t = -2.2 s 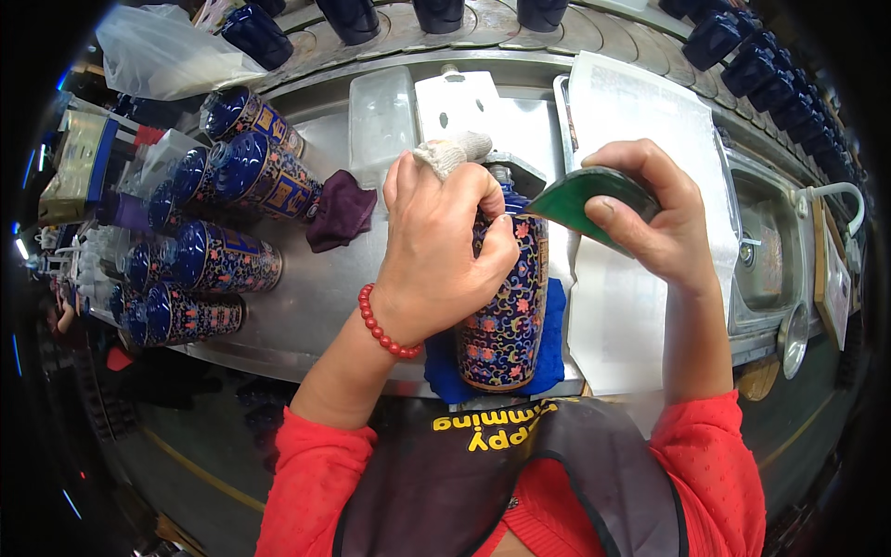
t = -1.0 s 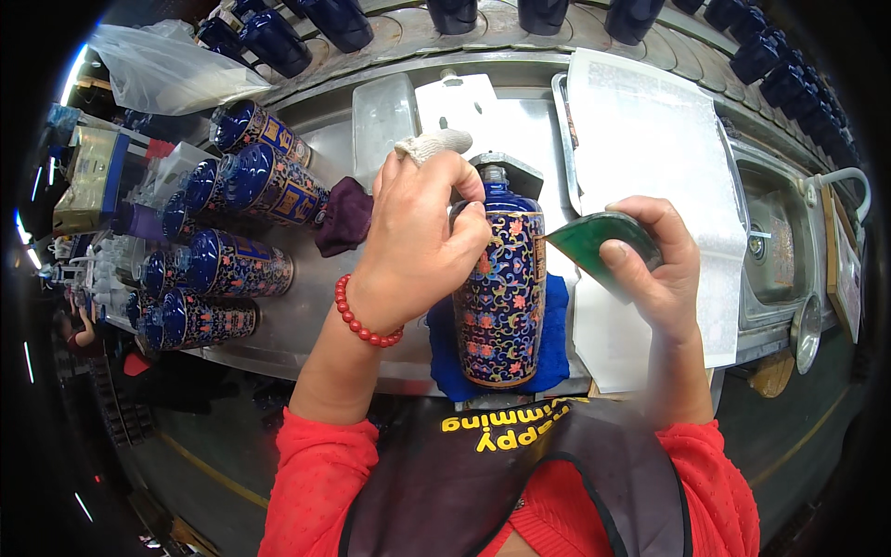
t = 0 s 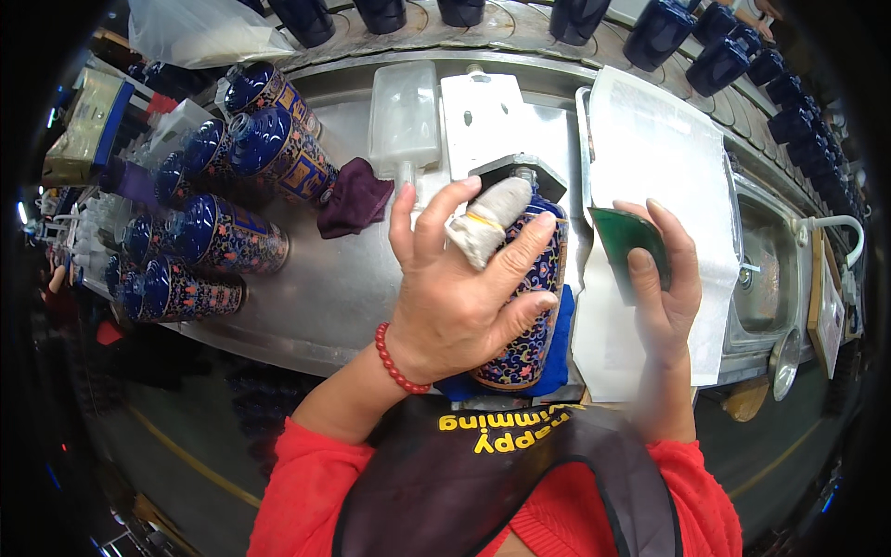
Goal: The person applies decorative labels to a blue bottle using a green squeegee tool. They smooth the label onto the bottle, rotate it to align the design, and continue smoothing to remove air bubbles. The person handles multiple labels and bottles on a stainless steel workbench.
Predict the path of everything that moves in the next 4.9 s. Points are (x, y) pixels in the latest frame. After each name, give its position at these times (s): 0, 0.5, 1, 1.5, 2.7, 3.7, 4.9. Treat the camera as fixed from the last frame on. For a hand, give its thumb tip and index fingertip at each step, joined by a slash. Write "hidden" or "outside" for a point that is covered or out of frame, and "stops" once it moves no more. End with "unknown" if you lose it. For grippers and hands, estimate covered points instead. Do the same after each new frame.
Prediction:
green squeegee: (626, 245) hidden hidden hidden (572, 199) (591, 212) (594, 242)
left hand: (550, 291)/(539, 219) (551, 308)/(531, 222) (541, 303)/(514, 207) (522, 301)/(491, 205) (536, 309)/(506, 217) (503, 270)/(543, 230) (508, 291)/(502, 219)
right hand: (630, 254)/(640, 208) (577, 280)/(568, 232) (556, 286)/(552, 231) (553, 288)/(548, 231) (573, 206)/(567, 179) (597, 192)/(589, 177) (606, 225)/(597, 209)

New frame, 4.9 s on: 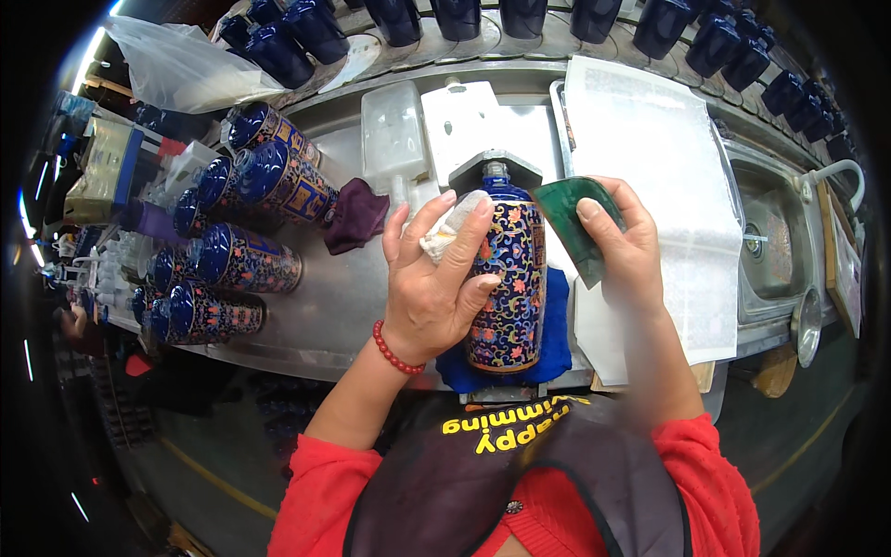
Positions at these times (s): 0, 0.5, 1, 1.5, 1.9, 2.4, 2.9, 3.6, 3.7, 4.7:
green squeegee: (574, 223) (527, 247) (578, 225) (575, 230) (576, 232) (576, 233) (580, 235) (578, 233) (578, 233) (582, 219)
left hand: (494, 279)/(480, 212) (499, 356)/(454, 279) (484, 295)/(461, 208) (502, 266)/(493, 202) (507, 273)/(498, 210) (514, 275)/(499, 200) (535, 283)/(510, 203) (515, 284)/(474, 198) (515, 284)/(472, 197) (511, 358)/(475, 276)
right hand: (582, 203)/(573, 191) (533, 246)/(520, 215) (583, 211)/(583, 192) (579, 219)/(578, 200) (581, 221)/(580, 202) (581, 222)/(583, 202) (584, 224)/(586, 204) (583, 225)/(585, 205) (583, 225)/(585, 205) (587, 198)/(585, 183)

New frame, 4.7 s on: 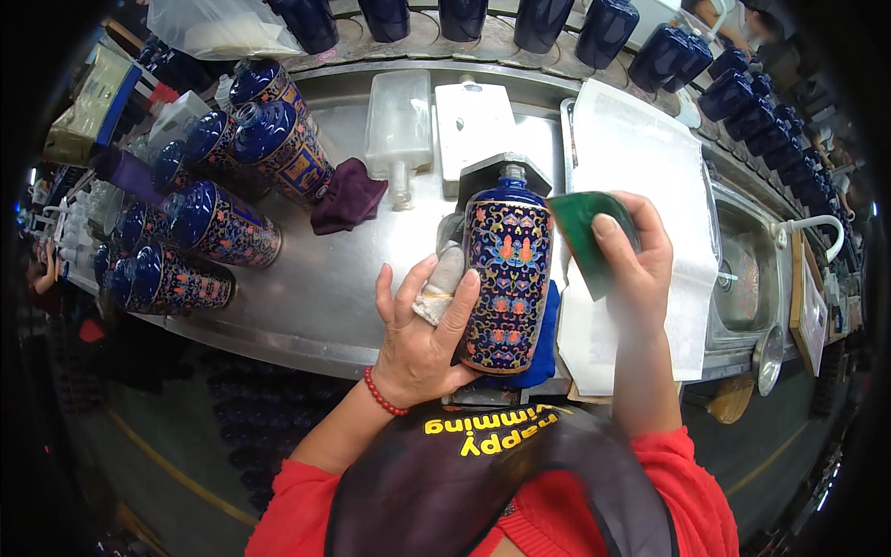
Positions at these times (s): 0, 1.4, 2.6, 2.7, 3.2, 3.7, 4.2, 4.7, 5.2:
patterned blue bottle: (507, 276) (508, 275) (522, 277) (526, 281) (504, 276) (501, 274) (502, 276) (502, 271) (510, 278)
green squeegee: (589, 234) (574, 244) (591, 259) (593, 260) (551, 265) (535, 374) (508, 371) (575, 221) (546, 345)
left hand: (496, 361)/(475, 275) (490, 358)/(464, 219) (514, 254)/(518, 190) (527, 273)/(537, 205) (472, 353)/(437, 244) (492, 361)/(468, 280) (504, 358)/(459, 261) (500, 360)/(457, 264) (496, 392)/(472, 269)
right hand: (598, 215)/(595, 201) (587, 229)/(583, 216) (607, 247)/(603, 233) (606, 250)/(601, 234) (559, 292)/(566, 270) (539, 377)/(525, 363) (533, 364)/(520, 352) (562, 237)/(568, 204) (551, 347)/(550, 329)

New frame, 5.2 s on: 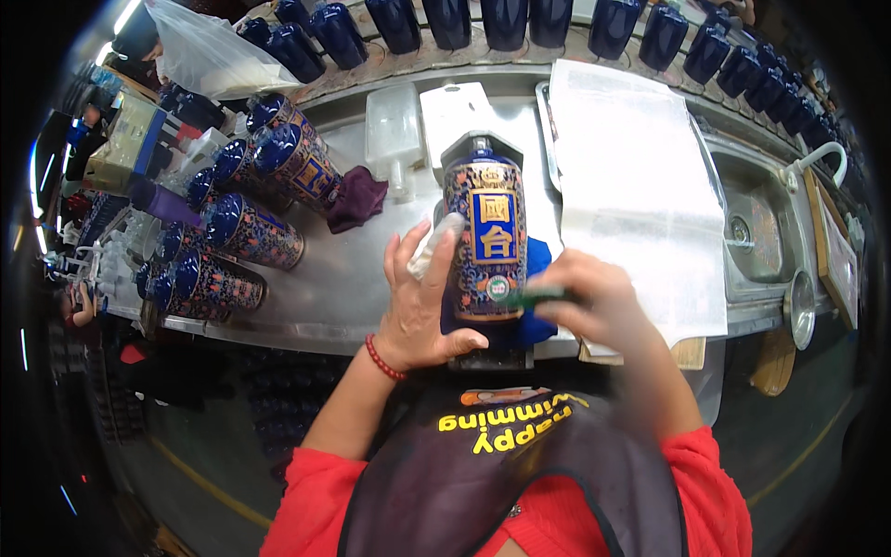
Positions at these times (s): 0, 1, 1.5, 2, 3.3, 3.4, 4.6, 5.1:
patterned blue bottle: (487, 234) (494, 237) (274, 282) (265, 300) stops
glossy blue bottle: hidden hidden hidden (533, 11) (482, 254) (483, 251) (494, 229) (475, 232)
white cover sheet: (640, 195) (640, 195) (640, 195) (640, 195) (640, 195) (640, 195) (640, 246) (667, 166)
left hand: (495, 349)/(453, 231) (419, 156)/(441, 145) (238, 259)/(228, 246) (227, 296)/(215, 296) (463, 215)/(475, 200) (464, 211)/(475, 199) (546, 313)/(547, 300) (422, 275)/(430, 262)
right hand: (543, 299)/(535, 279) (537, 310)/(534, 285) (481, 215)/(434, 189) (503, 6)/outside (507, 170)/(490, 172) (511, 169)/(490, 172) (608, 333)/(612, 326) (724, 71)/(720, 49)

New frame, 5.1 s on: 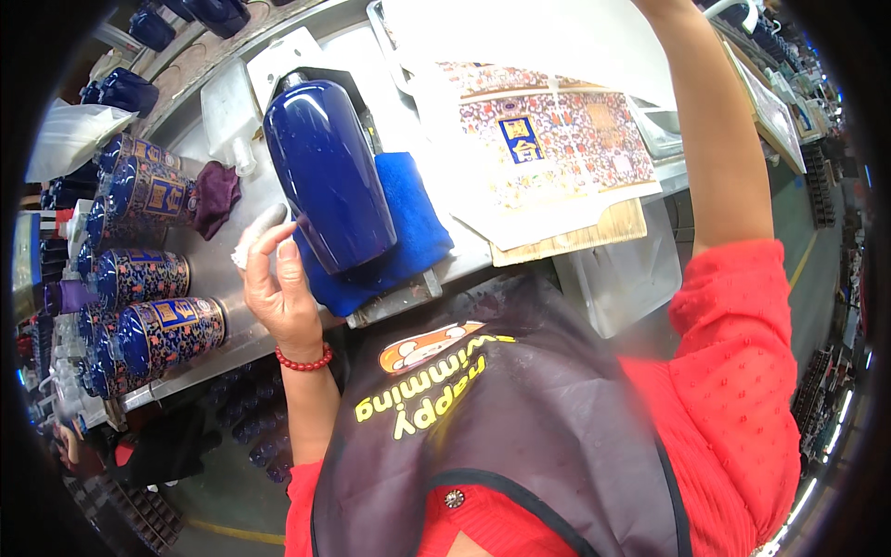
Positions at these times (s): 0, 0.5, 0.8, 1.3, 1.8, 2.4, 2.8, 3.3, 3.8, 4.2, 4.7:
glossy blue bottle: (327, 174) (344, 179) (348, 181) (350, 182) (347, 182) (338, 174) (323, 170) (312, 174) (326, 179) (344, 196) (346, 195)
white cover sheet: (536, 35) (471, 27) (467, 15) outside outside outside (614, 21) (711, 252) hidden hidden hidden
left hand: (288, 244)/(293, 227) (309, 253)/(314, 240) (311, 254)/(316, 241) (315, 252)/(319, 242) (313, 250)/(316, 240) (309, 245)/(312, 232) (297, 243)/(301, 229) (308, 270)/(275, 216) (364, 266)/(294, 218) (377, 276)/(305, 232) (384, 275)/(307, 227)
right hand: outside (499, 86)/(504, 73) (501, 84)/(508, 71) (470, 36)/(475, 18) outside unknown

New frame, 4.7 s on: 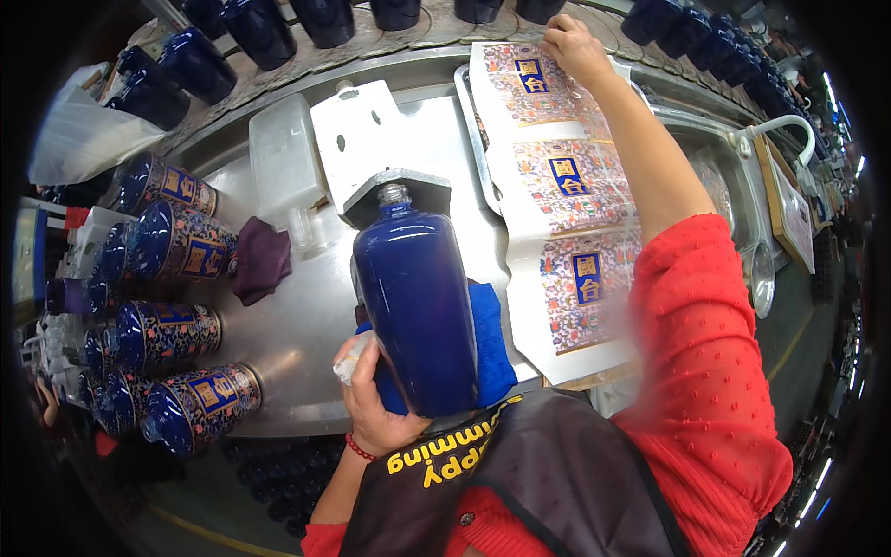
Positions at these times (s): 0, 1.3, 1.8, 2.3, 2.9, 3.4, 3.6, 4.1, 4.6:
glossy blue bottle: (416, 309) (412, 293) (419, 280) (424, 312) stops
floral decal label: (536, 81) (606, 126) (594, 256) (561, 376) (481, 432) (425, 310) stops
left hand: (445, 393)/(375, 339) (424, 396)/(361, 314) (442, 379)/(379, 313) (499, 412)/(481, 295) (419, 449)/(402, 425) (361, 263)/(362, 273) (361, 251)/(364, 259) (423, 355)/(368, 256) (421, 361)/(355, 244)
right hand: (543, 43)/(545, 37) (642, 66)/(656, 62) (637, 176)/(673, 171) (577, 335)/(636, 340) (543, 428)/(599, 394) (445, 230)/(468, 218) (449, 223)/(470, 216) (448, 321)/(438, 247) (451, 321)/(453, 221)

